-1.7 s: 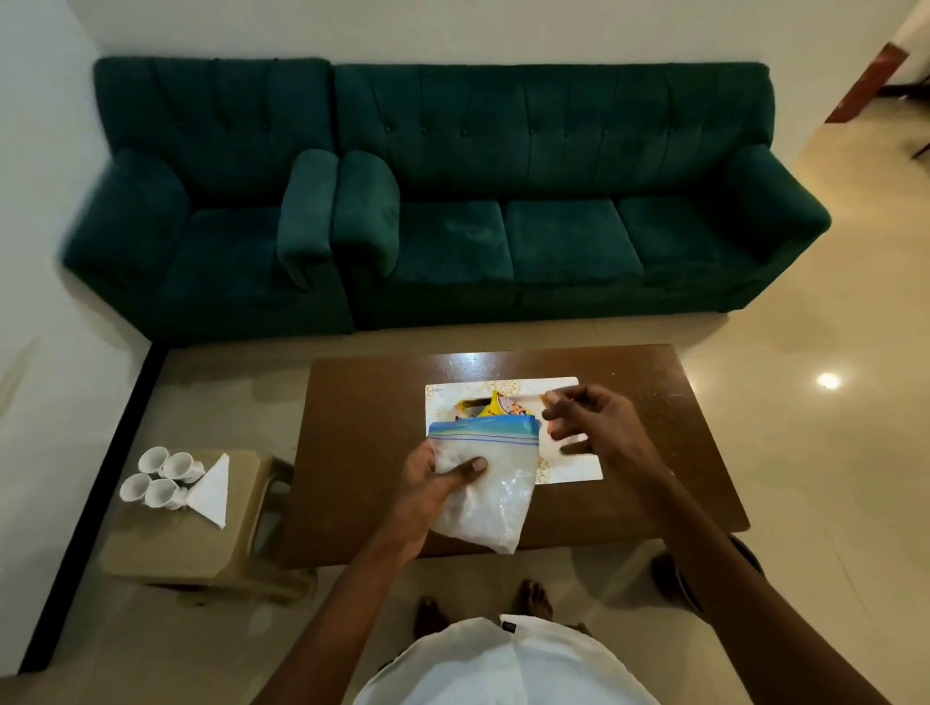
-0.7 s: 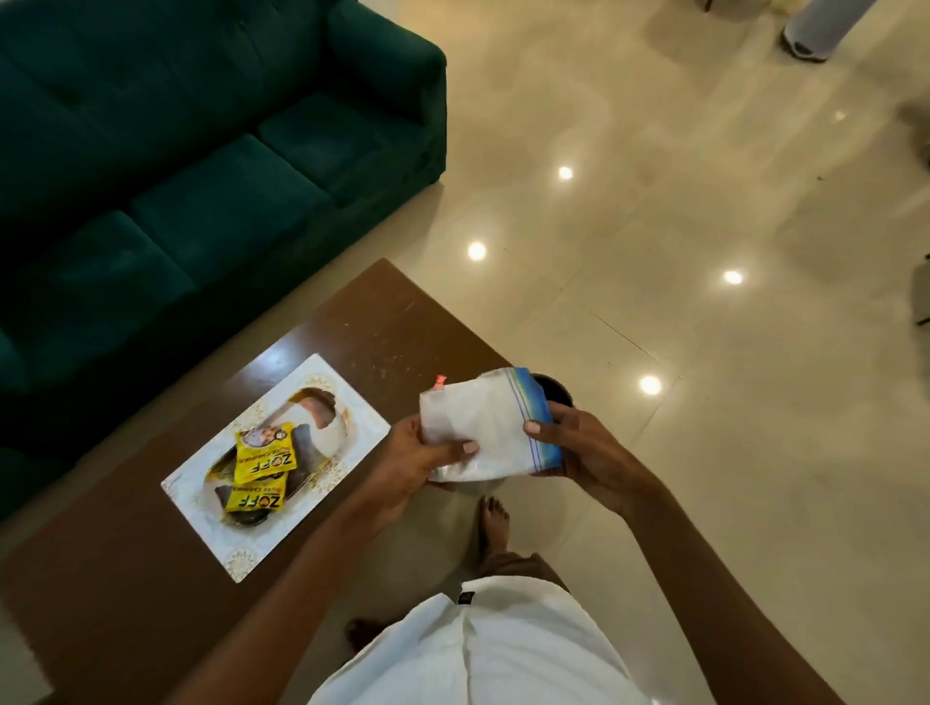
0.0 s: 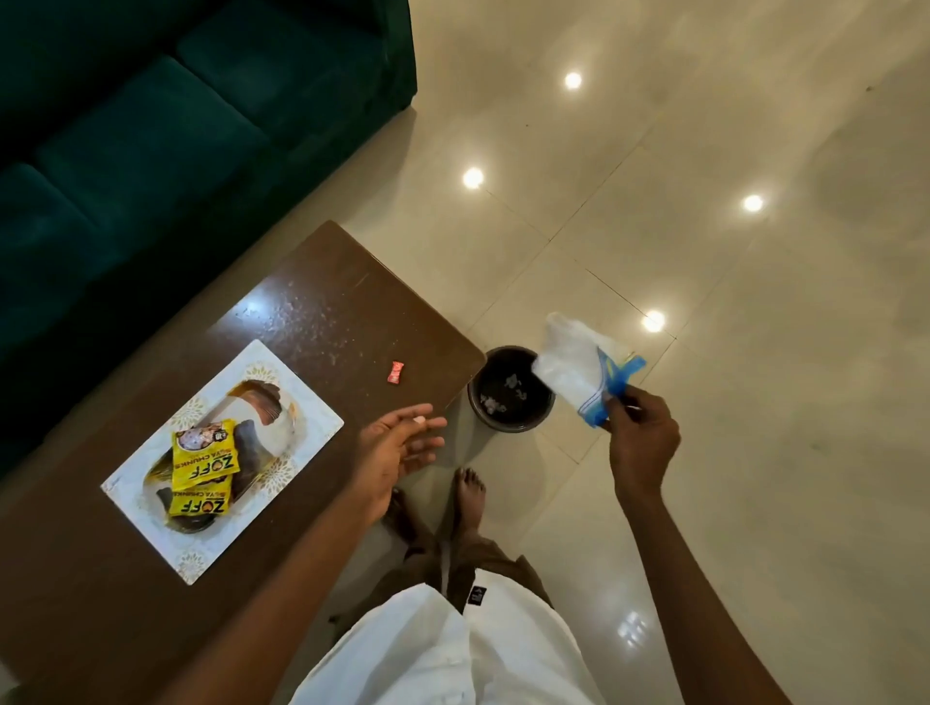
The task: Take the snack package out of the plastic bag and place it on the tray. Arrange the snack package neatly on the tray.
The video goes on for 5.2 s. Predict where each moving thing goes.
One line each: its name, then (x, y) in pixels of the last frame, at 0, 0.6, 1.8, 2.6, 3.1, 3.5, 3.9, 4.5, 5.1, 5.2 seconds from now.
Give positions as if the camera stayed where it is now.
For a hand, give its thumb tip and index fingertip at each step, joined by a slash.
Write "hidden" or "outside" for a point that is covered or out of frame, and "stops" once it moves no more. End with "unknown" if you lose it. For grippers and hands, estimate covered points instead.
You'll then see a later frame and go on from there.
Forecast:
clear zip bag with blue seal: (584, 369) (516, 372) hidden hidden hidden hidden hidden hidden hidden hidden
yellow ZOFF snack packet: (205, 451) (205, 451) (205, 451) (205, 451) (203, 459) (202, 459) (249, 435) (260, 422) stops
yellow ZOFF snack packet: (199, 497) (199, 497) (199, 497) (199, 497) (199, 497) (199, 497) (199, 497) (189, 484) (180, 495) (166, 495)
left hand: (423, 423)/(431, 413) (439, 452)/(449, 444) (158, 576)/(158, 579) (150, 518)/(157, 522) (188, 482)/(193, 486) (188, 482)/(194, 481) (229, 465)/(231, 462) (173, 515)/(170, 511) (170, 506)/(176, 503) (161, 506)/(164, 503)
right hand: (609, 402)/(620, 394) (528, 398)/(542, 397) (227, 501)/(223, 496) (172, 450)/(188, 433) (196, 453)/(207, 429) (193, 460)/(203, 432) (252, 428)/(259, 410) (203, 446)/(212, 430) (201, 475)/(211, 465) (192, 475)/(199, 465)

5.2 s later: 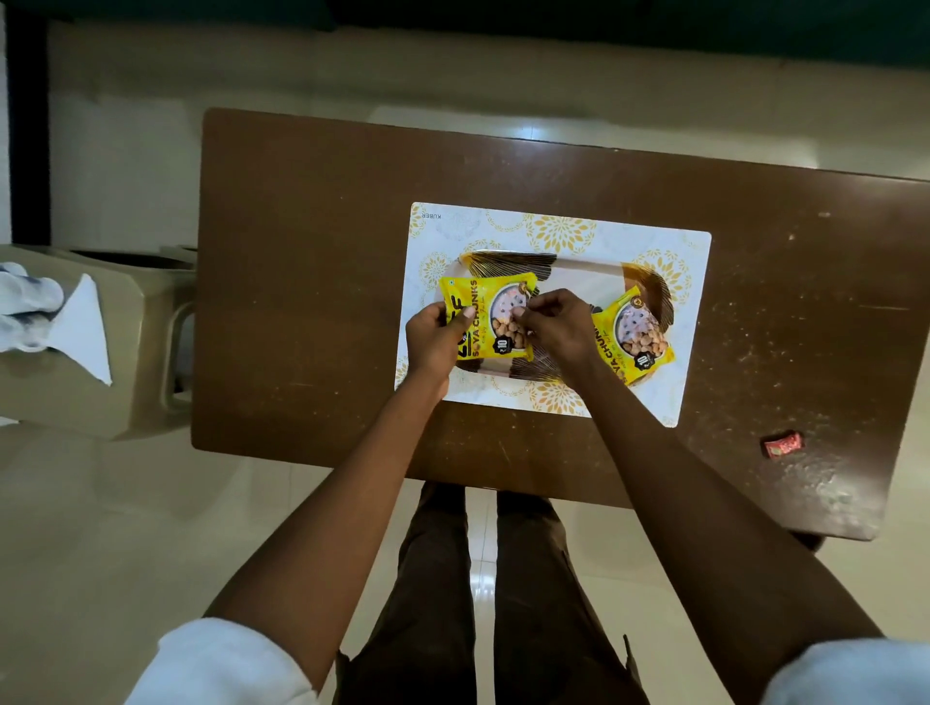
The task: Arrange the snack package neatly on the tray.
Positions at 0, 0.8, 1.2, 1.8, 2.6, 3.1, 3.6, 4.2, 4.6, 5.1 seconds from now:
yellow ZOFF snack packet: (629, 337) (629, 337) (629, 337) (608, 340) (472, 342) (472, 330) (472, 333) (477, 340) (477, 340) (472, 334)
yellow ZOFF snack packet: (490, 317) (475, 278) (473, 278) (485, 277) (485, 277) (485, 277) (485, 277) (480, 265) (485, 259) (485, 259)
left hand: (469, 315)/(468, 310) (451, 263)/(441, 268) (442, 250)/(419, 255) (596, 349)/(583, 359) (442, 342)/(437, 329) (440, 328)/(437, 312) (427, 285)/(421, 285) (431, 291)/(430, 295) (431, 303)/(430, 311) (439, 309)/(429, 306)
right hand: (519, 315)/(533, 312) (503, 279)/(522, 272) (512, 278)/(535, 272) (631, 339)/(651, 325) (489, 351)/(506, 335) (492, 338)/(518, 326) (519, 302)/(534, 300) (517, 298)/(526, 275) (516, 326)/(525, 331) (502, 349)/(514, 342)

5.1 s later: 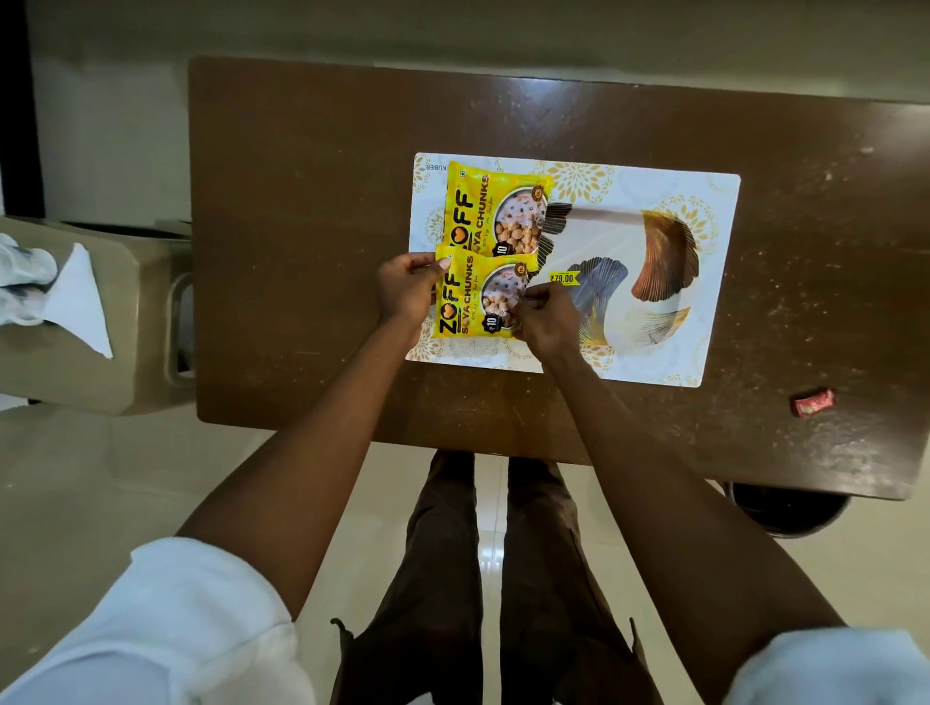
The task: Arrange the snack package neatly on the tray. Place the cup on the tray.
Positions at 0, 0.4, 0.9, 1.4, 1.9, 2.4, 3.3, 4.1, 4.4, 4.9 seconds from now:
left hand: (447, 266)/(436, 265) (441, 258)/(436, 253) (442, 257)/(435, 258) (421, 314)/(426, 311) (276, 343)/(292, 340) outside outside outside/(18, 324) outside/(24, 316) outside/(15, 323)
right hand: (515, 308)/(528, 301) (511, 304)/(534, 264) (510, 308)/(524, 258) (551, 301)/(546, 295) (298, 335)/(289, 341) outside outside outside/(28, 281) outside/(28, 285) outside

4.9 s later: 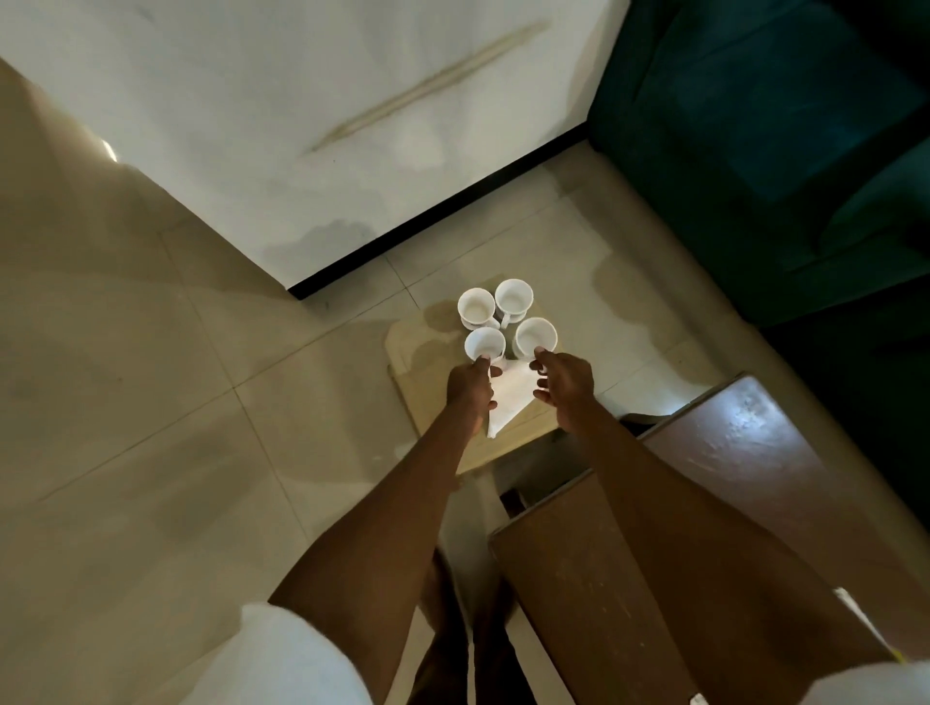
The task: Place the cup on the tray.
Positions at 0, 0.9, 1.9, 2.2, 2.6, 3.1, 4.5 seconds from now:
small white cup: (485, 346) outside outside outside outside outside outside
small white cup: (535, 339) outside outside outside outside outside hidden
left hand: (484, 359)/(495, 375) outside outside outside outside outside unknown
right hand: (536, 350)/(533, 365) outside outside outside outside outside unknown

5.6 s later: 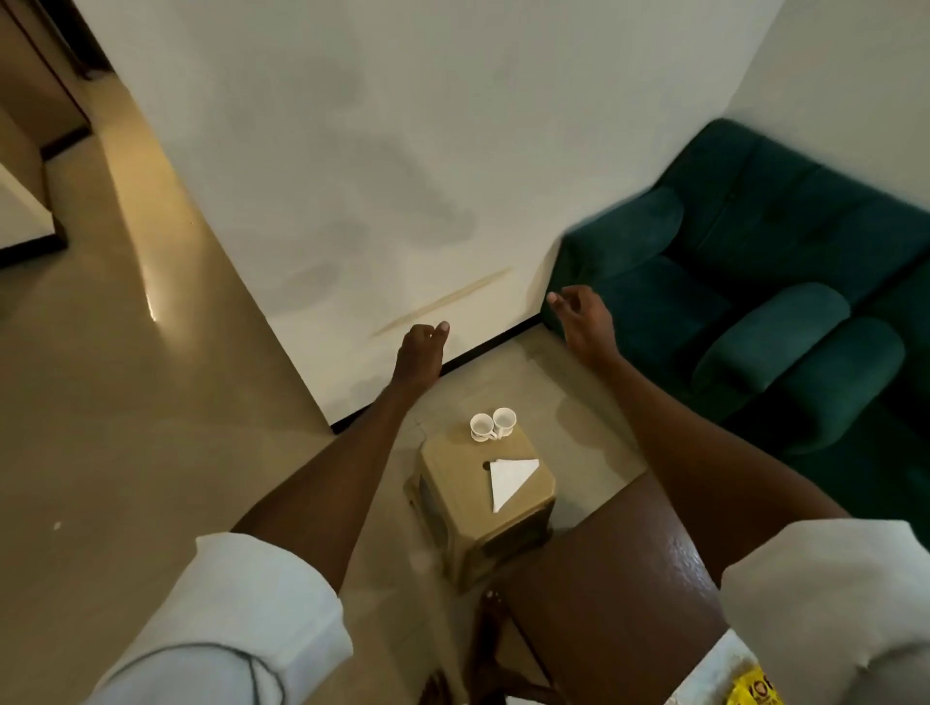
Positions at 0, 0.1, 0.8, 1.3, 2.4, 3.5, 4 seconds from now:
small white cup: (481, 426) (481, 426) (482, 424) (482, 427) (538, 353) outside outside
small white cup: (504, 419) (504, 419) (505, 418) (506, 420) (579, 364) outside outside
left hand: (443, 325)/(439, 344) (456, 338)/(455, 363) (480, 418)/(474, 439) (493, 424)/(492, 435) (545, 358)/(542, 376) outside outside
right hand: (553, 297)/(563, 301) (541, 318)/(548, 326) (507, 412)/(519, 429) (499, 422)/(500, 435) (578, 368)/(575, 378) outside outside

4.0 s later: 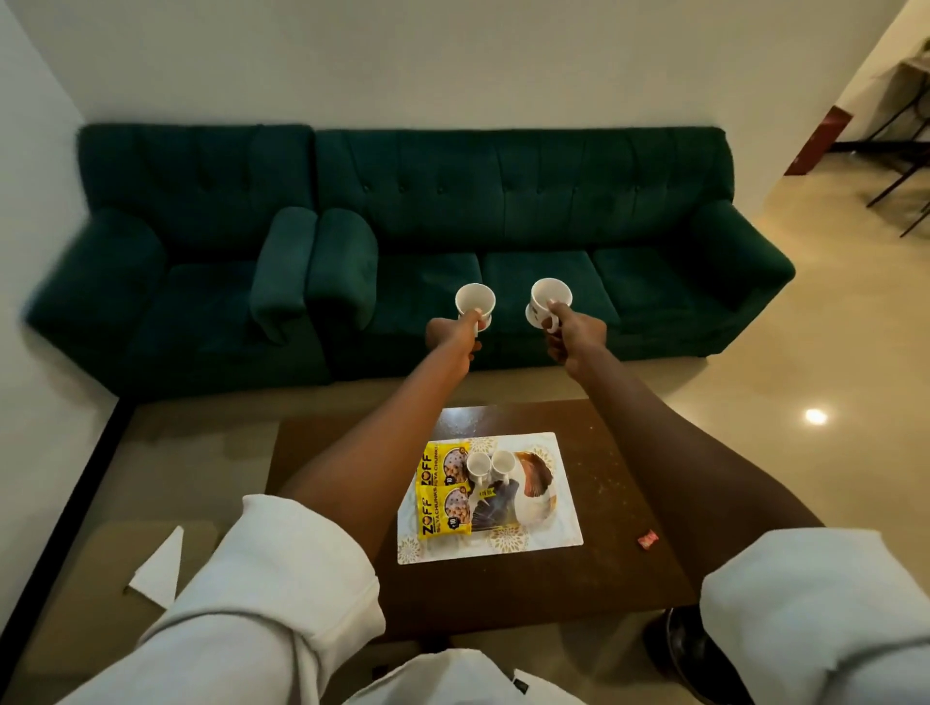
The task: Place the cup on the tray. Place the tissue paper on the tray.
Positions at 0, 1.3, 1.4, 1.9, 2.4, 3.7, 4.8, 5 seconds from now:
small white cup: (475, 304) (481, 489) (483, 497) (482, 498) (483, 499) (479, 479) hidden hidden
small white cup: (551, 298) (506, 493) (509, 498) (508, 501) (509, 498) (502, 480) hidden hidden
left hand: (480, 316)/(470, 327) (482, 499)/(485, 517) (484, 507)/(487, 524) (484, 503)/(487, 519) (486, 504)/(487, 522) (456, 468)/(463, 486) outside outside
right hand: (550, 307)/(551, 322) (505, 495)/(505, 511) (507, 499)/(506, 517) (506, 503)/(508, 519) (507, 502)/(510, 516) (498, 464)/(505, 484) outside outside

